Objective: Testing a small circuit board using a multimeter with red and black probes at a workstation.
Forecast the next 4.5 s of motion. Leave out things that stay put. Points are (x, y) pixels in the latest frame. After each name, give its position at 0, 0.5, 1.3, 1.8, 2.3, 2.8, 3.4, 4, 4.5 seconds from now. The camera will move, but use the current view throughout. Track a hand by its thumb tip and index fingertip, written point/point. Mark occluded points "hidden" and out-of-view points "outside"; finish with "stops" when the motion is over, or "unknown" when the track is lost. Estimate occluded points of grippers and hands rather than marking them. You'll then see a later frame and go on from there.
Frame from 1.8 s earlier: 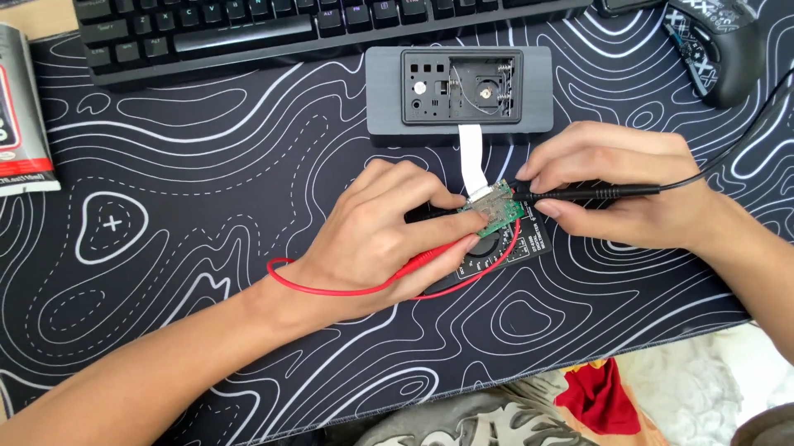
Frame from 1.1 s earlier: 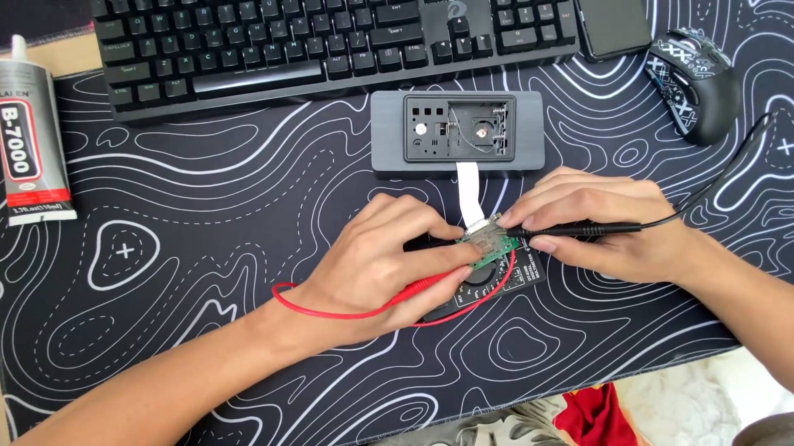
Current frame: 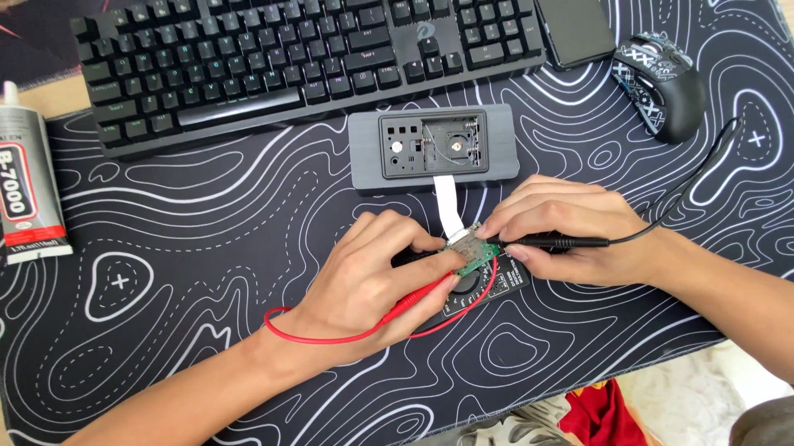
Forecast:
red multimeter probe: (417, 296) (416, 294) (405, 295) (407, 280) (406, 279) (403, 282) (411, 279) (417, 267) (420, 266)
black multimeter probe: (553, 243) (555, 244) (491, 233) (497, 220) (517, 224) (522, 242) (529, 237) (529, 232) (528, 228)
small green circuit board: (474, 251) (473, 250) (462, 251) (459, 232) (464, 229) stops
black digital multimeter: (465, 282) (465, 282) (460, 280) (454, 258) stops
left hand: (454, 274)/(464, 260) (453, 274)/(462, 262) (449, 271)/(455, 252) (450, 256)/(454, 237) (448, 255)/(453, 240) (447, 257)/(454, 240) (450, 264)/(453, 241) (448, 255)/(451, 241) (449, 253)/(454, 239)
right hand: (508, 256)/(502, 242) (509, 256)/(499, 243) (478, 314)/(462, 246) (470, 288)/(459, 218) (515, 239)/(489, 206) (501, 250)/(492, 233) (506, 244)/(495, 226) (508, 238)/(497, 221) (506, 233)/(496, 218)

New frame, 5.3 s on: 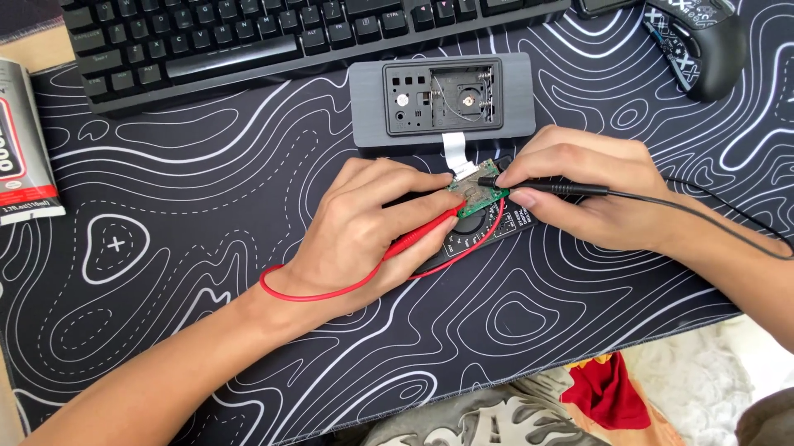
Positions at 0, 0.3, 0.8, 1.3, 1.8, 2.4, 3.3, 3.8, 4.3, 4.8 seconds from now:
black multimeter probe: (543, 186) (546, 179) (543, 174) (538, 178) (540, 178) (539, 169) (523, 178) stops
right hand: (518, 193)/(506, 178) (519, 182)/(510, 172) (513, 182)/(503, 168) (504, 191)/(496, 171) (505, 195)/(493, 172) (502, 178)/(494, 167) (487, 184)/(488, 179) stops

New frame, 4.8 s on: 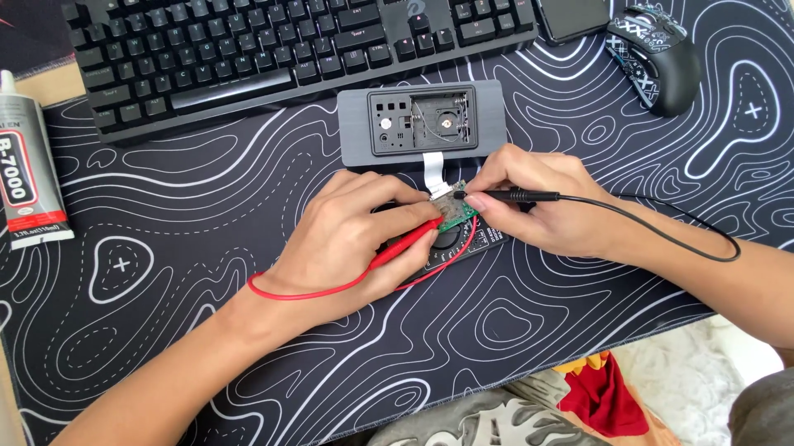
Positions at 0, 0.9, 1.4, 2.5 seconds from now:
red multimeter probe: (404, 243) (393, 237) stops
black multimeter probe: (506, 196) (509, 186) (514, 177) (514, 180)
left hand: (434, 233)/(444, 215) (422, 225)/(427, 213) (418, 223)/(423, 216) (419, 223)/(420, 216)

